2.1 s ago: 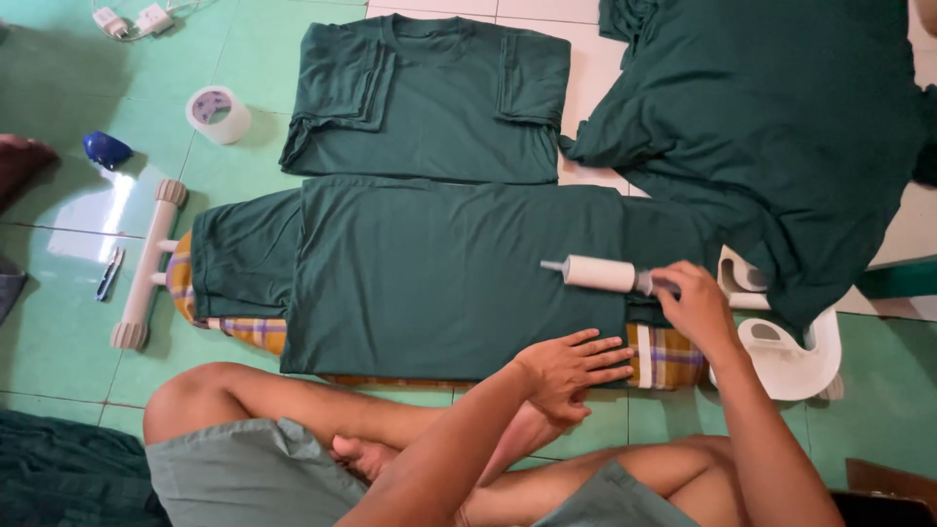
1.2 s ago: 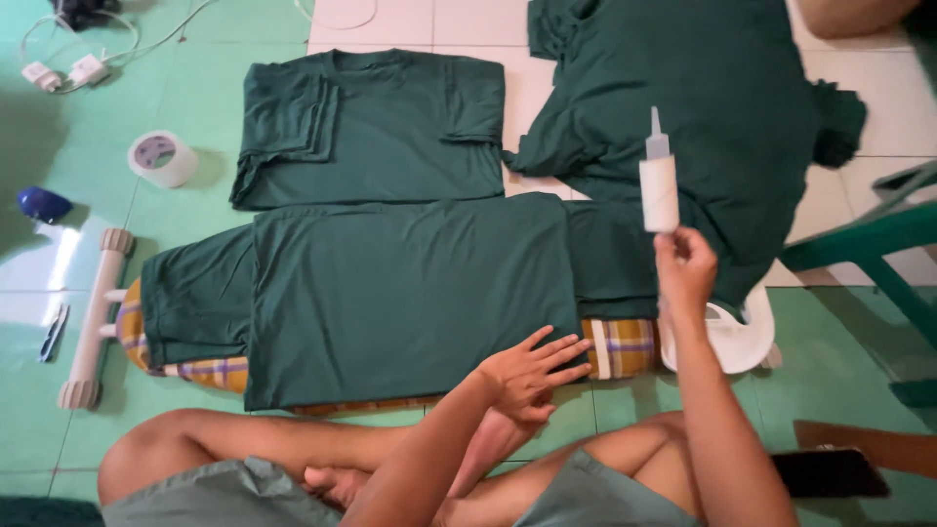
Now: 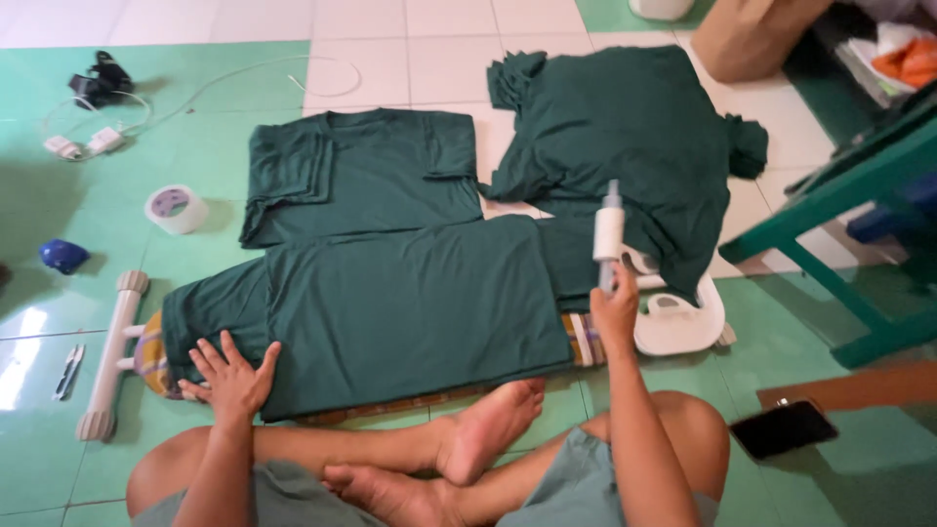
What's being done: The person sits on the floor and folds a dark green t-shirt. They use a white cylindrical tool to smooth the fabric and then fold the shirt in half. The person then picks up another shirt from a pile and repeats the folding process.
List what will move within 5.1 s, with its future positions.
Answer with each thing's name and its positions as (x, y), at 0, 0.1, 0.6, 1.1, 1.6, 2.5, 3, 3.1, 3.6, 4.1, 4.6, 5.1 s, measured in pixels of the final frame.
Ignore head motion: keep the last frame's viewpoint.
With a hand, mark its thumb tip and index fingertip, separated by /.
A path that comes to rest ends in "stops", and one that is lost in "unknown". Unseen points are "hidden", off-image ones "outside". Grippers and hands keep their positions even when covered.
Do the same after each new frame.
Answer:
white cylindrical lint roller: (608, 237) (577, 236) (616, 238) (573, 283) (628, 271) (401, 280) (239, 324) (228, 330) (199, 343) (167, 352) (214, 291) (183, 303)
left hand: (275, 344)/(224, 334) (275, 345)/(225, 332) (274, 352)/(222, 337) (280, 354)/(230, 337) (281, 376)/(248, 352) (247, 370)/(226, 346) (176, 336)/(182, 336) (188, 331)/(199, 340) (231, 363)/(229, 388) (200, 363)/(197, 381) (210, 315)/(245, 330) (198, 328)/(217, 354)
right hand: (602, 292)/(614, 263) (583, 292)/(589, 261) (608, 293)/(621, 270) (583, 336)/(587, 317) (615, 333)/(629, 311) (417, 351)/(419, 332) (270, 388)/(269, 362) (257, 392)/(254, 365) (210, 427)/(221, 400) (346, 367)/(350, 342) stops

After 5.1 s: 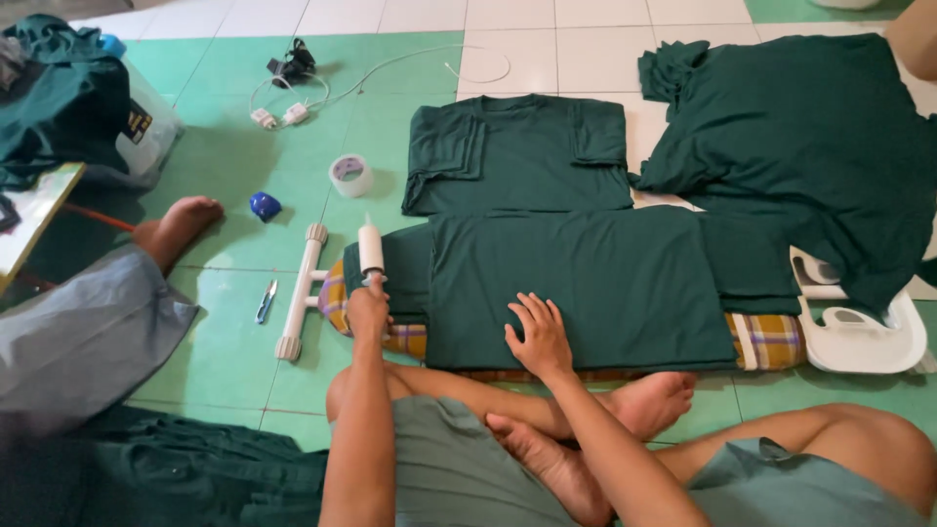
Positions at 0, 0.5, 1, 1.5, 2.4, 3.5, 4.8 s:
white cylindrical lint roller: (372, 253) (335, 255) (416, 250) (336, 260) (414, 235) (411, 294) (378, 263)
left hand: (382, 276)/(391, 302) (358, 288)/(343, 290) (415, 288)/(404, 290) (355, 289)/(345, 299) (404, 274)/(400, 269) (359, 347)/(362, 335) (347, 318)/(337, 326)

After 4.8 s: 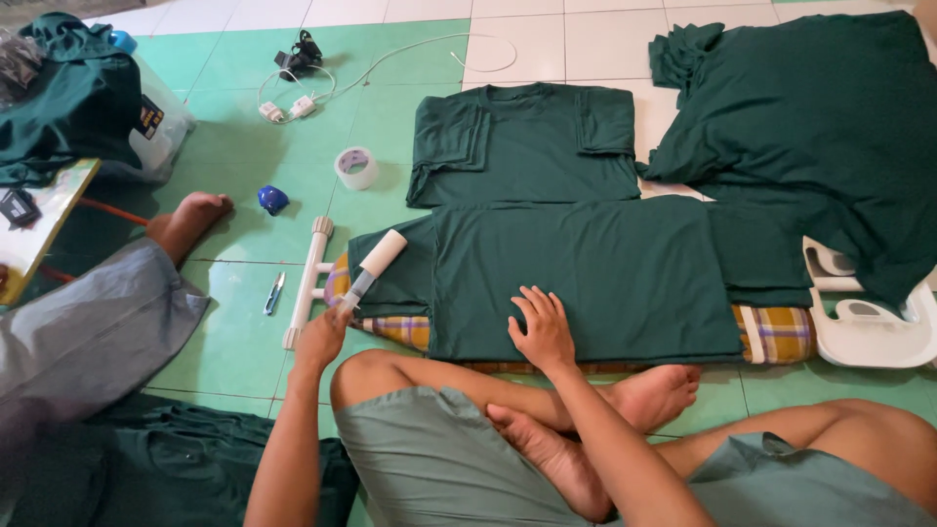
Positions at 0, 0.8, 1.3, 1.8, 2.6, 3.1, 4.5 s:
white cylindrical lint roller: (381, 256) (318, 223) (359, 169) (396, 232) (369, 220) (495, 269) (539, 247)
left hand: (351, 310)/(342, 317) (319, 293)/(322, 312) (369, 245)/(380, 264) (393, 274)/(361, 247) (376, 268)/(349, 252) (462, 288)/(455, 280) (551, 284)/(551, 284)
right hand: (512, 317)/(513, 300) (512, 318)/(514, 300) (512, 317)/(513, 299) (512, 316)/(513, 299) (513, 316)/(514, 299) (590, 272)/(564, 262) (550, 296)/(551, 288)

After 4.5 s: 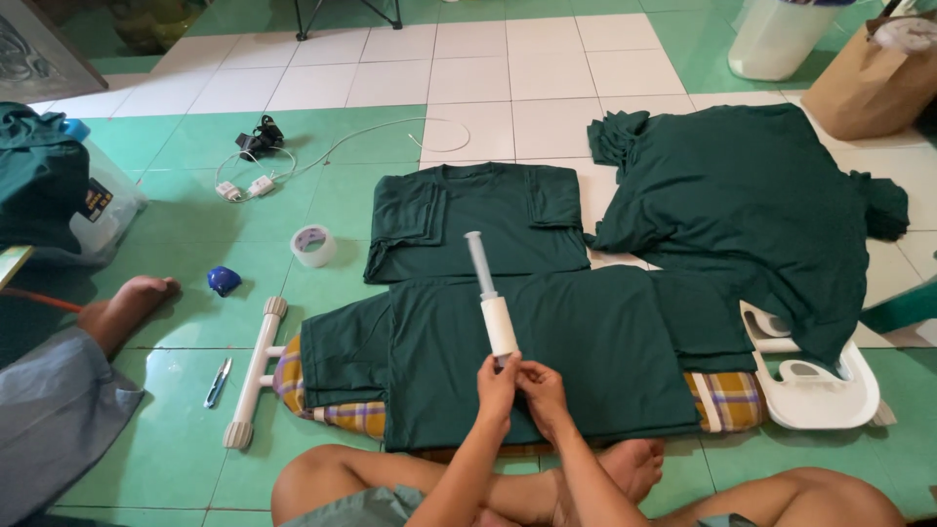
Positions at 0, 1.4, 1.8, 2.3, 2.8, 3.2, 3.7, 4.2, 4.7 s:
white cylindrical lint roller: (498, 324) (369, 323) (366, 324) (297, 330) (403, 316) (379, 319) (284, 336) (424, 328) (317, 340)
left hand: (511, 362)/(511, 361) (363, 348)/(357, 352) (371, 357)/(354, 364) (310, 355)/(288, 363) (396, 356)/(381, 348) (381, 354)/(362, 357) (302, 359)/(281, 370) (413, 368)/(396, 359) (329, 366)/(307, 375)
right hand: (512, 373)/(512, 364) (483, 406)/(480, 400) stops

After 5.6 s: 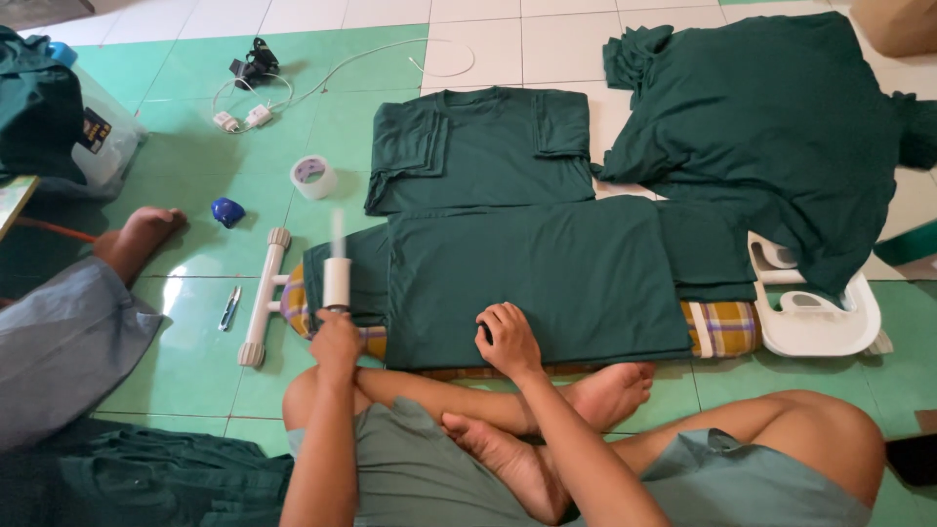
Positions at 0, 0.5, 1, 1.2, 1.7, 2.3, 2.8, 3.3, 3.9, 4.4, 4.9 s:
white cylindrical lint roller: (337, 281) (321, 242) (393, 225) (369, 226) (412, 225) (342, 223) (494, 260) (499, 299) (593, 246) (716, 246) (730, 218)
left hand: (346, 315)/(317, 314) (332, 274)/(318, 283) (393, 260)/(379, 269) (369, 258)/(356, 269) (399, 256)/(398, 258) (342, 255)/(332, 250) (460, 277)/(461, 265) (439, 262)/(435, 240) (349, 242)/(320, 236) (425, 279)/(403, 252) (408, 267)/(387, 252)
right hand: (482, 327)/(480, 323) (479, 325)/(478, 321) (481, 314)/(477, 312) (482, 314)/(478, 312) (498, 301)/(493, 296) (495, 309)/(488, 306) (532, 273)/(539, 239) (537, 322)/(541, 316) (616, 305)/(620, 274) (715, 305)/(725, 281) (718, 283)/(737, 261)

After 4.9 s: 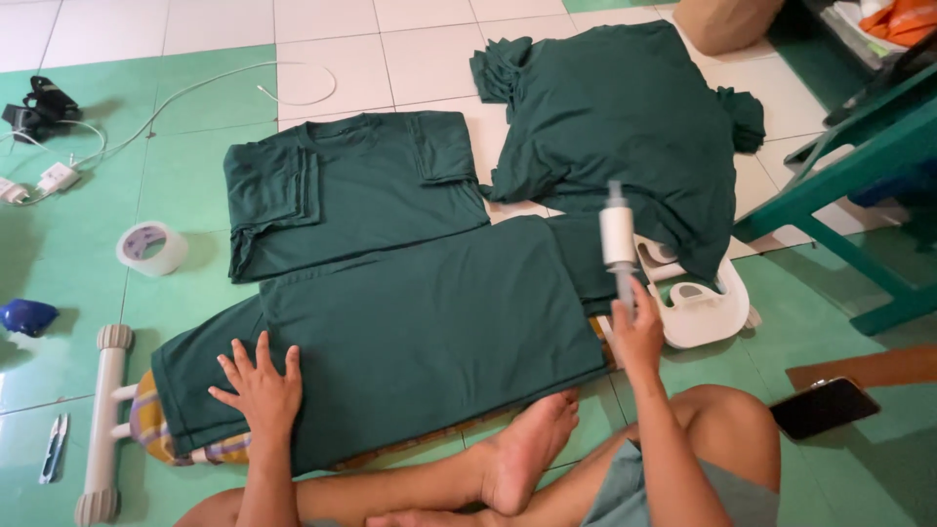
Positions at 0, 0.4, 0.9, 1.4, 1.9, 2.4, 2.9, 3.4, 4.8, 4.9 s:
white cylindrical lint roller: (618, 237) (600, 249) (593, 237) (598, 257) (597, 243) (576, 268) (676, 223) (663, 276) (674, 278) (674, 278)
dark green t-shirt: (429, 338) (429, 338) (429, 338) (429, 338) (429, 338) (429, 338) (429, 338) (429, 338) (453, 337) (446, 337)
left hand: (294, 350)/(264, 336) (295, 353)/(262, 337) (296, 353)/(262, 337) (294, 355)/(263, 338) (295, 354)/(262, 337) (296, 353)/(264, 338) (294, 354)/(266, 342) (347, 353)/(329, 329) (590, 317)/(586, 298) (581, 310)/(581, 296)
right hand: (619, 302)/(631, 278) (605, 301)/(612, 280) (594, 302)/(606, 278) (601, 311)/(610, 290) (596, 312)/(610, 284) (584, 321)/(590, 298) (694, 284)/(700, 257) (689, 326)/(683, 300) (524, 368)/(527, 363) (512, 354)/(509, 342)

